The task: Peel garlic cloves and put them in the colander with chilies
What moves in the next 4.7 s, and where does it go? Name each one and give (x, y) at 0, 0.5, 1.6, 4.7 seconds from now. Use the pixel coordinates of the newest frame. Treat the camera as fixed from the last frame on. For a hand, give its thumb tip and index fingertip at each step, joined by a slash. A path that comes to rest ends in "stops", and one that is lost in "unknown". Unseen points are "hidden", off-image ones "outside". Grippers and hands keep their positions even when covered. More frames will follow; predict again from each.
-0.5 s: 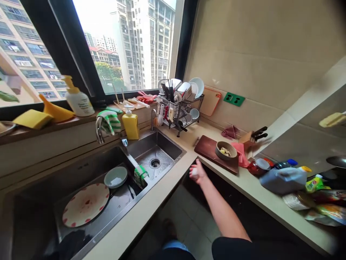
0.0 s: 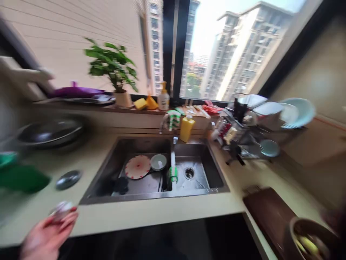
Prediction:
beige colander with chilies and ginger: (219, 221) (134, 191) (43, 188) (43, 188)

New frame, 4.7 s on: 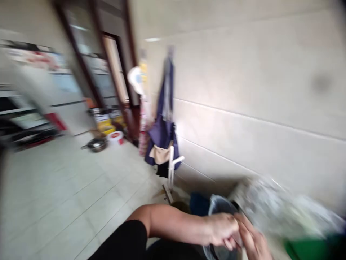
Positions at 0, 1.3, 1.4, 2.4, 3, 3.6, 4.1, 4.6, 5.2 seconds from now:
partial garlic bulb: hidden (238, 226) (239, 224) (258, 246) (256, 245) (259, 249) (250, 248) hidden hidden
left hand: (247, 225)/(245, 236) (239, 229)/(240, 225) (241, 232)/(240, 225) (248, 235)/(238, 241) (257, 253)/(259, 242) (264, 256)/(253, 244) (257, 259)/(251, 253) (245, 250)/(249, 255) (246, 248)/(243, 255)
right hand: (234, 217)/(230, 210) (233, 235)/(232, 233) (228, 235)/(230, 229) (269, 250)/(262, 243) (270, 249)/(248, 243) (268, 255)/(259, 239) outside/(251, 239) (248, 259)/(245, 239) (245, 255)/(242, 244)

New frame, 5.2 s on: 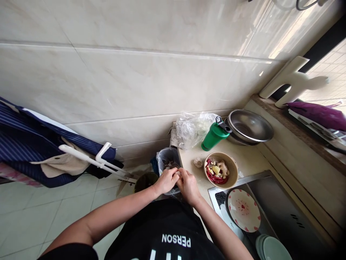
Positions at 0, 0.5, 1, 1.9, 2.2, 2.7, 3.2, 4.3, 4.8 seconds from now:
left hand: (178, 173)/(178, 179) (179, 170)/(180, 175) (176, 168)/(175, 174) (177, 173)/(178, 173) (178, 171)/(179, 171) (174, 170)/(176, 173) (174, 168)/(174, 171) unknown
right hand: (179, 177)/(176, 173) (178, 175)/(175, 172) (175, 172)/(172, 171) (174, 174)/(174, 170) (173, 175)/(174, 171) (172, 173)/(174, 173) (172, 172)/(174, 173) (178, 167)/(176, 163) (173, 167)/(172, 164)

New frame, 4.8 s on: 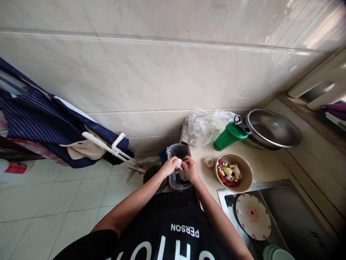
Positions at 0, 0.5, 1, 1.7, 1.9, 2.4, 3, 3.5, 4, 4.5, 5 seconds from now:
beige colander with chilies and ginger: (234, 173) (234, 173) (234, 173) (234, 173) (234, 173) (234, 173) (234, 173) (234, 173) (234, 173) (234, 173) (238, 184)
partial garlic bulb: (179, 163) (184, 163) (187, 163) (186, 168) (185, 169) (184, 173) (176, 171) (188, 167) (187, 174) (193, 164) (205, 154)
garlic clove: hidden hidden hidden hidden hidden hidden (191, 165) (192, 166) (190, 174) (203, 188) hidden
right hand: (183, 163)/(182, 161) (185, 162)/(184, 161) (189, 164)/(187, 161) (184, 169)/(182, 167) (182, 168)/(181, 167) (190, 162)/(186, 167) (193, 162)/(190, 160) (191, 167)/(187, 167) (191, 167)/(188, 174) (206, 181)/(203, 184) unknown

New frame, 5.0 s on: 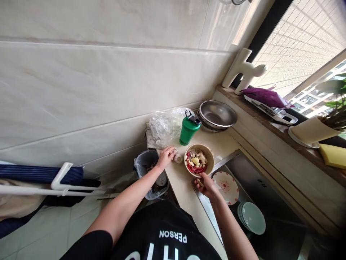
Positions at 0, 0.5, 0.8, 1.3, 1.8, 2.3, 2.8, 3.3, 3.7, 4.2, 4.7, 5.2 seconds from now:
beige colander with chilies and ginger: (203, 169) (209, 177) (191, 169) (190, 166) stops
partial garlic bulb: (175, 152) (177, 151) (178, 151) (172, 146) stops
partial garlic bulb: (178, 158) (181, 151) (179, 150) (176, 149) stops
garlic clove: hidden hidden hidden (180, 166) (154, 175) (156, 175) (152, 181) (149, 174) (142, 172) (148, 171) (148, 169) (146, 173)
left hand: (175, 153)/(176, 148) (181, 158)/(186, 155) (177, 149)/(180, 149) (177, 177)/(175, 163) (152, 174)/(157, 169) (154, 173)/(155, 176) (154, 173)/(154, 177) (147, 171)/(146, 170) (140, 169)/(142, 173) (146, 168)/(146, 174) (149, 171)/(150, 168) (149, 174)/(150, 175)

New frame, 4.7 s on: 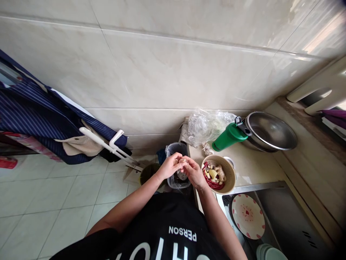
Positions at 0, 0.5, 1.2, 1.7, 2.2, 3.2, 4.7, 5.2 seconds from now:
garlic clove: (183, 160) (179, 162) (180, 164) (180, 162) (181, 163) (185, 164) (188, 162) (190, 162)
left hand: (185, 162)/(184, 160) (183, 165)/(182, 166) (180, 167)/(183, 168) (183, 164)/(183, 167) (182, 162)/(181, 167) (186, 165)/(181, 173) (180, 166)/(176, 172) (177, 164)/(172, 172)
right hand: (184, 163)/(182, 159) (182, 167)/(179, 160) (182, 169)/(179, 166) (183, 164)/(180, 167) (183, 168)/(181, 159) (188, 161)/(185, 161) (190, 160)/(188, 160) (193, 159)/(194, 159)

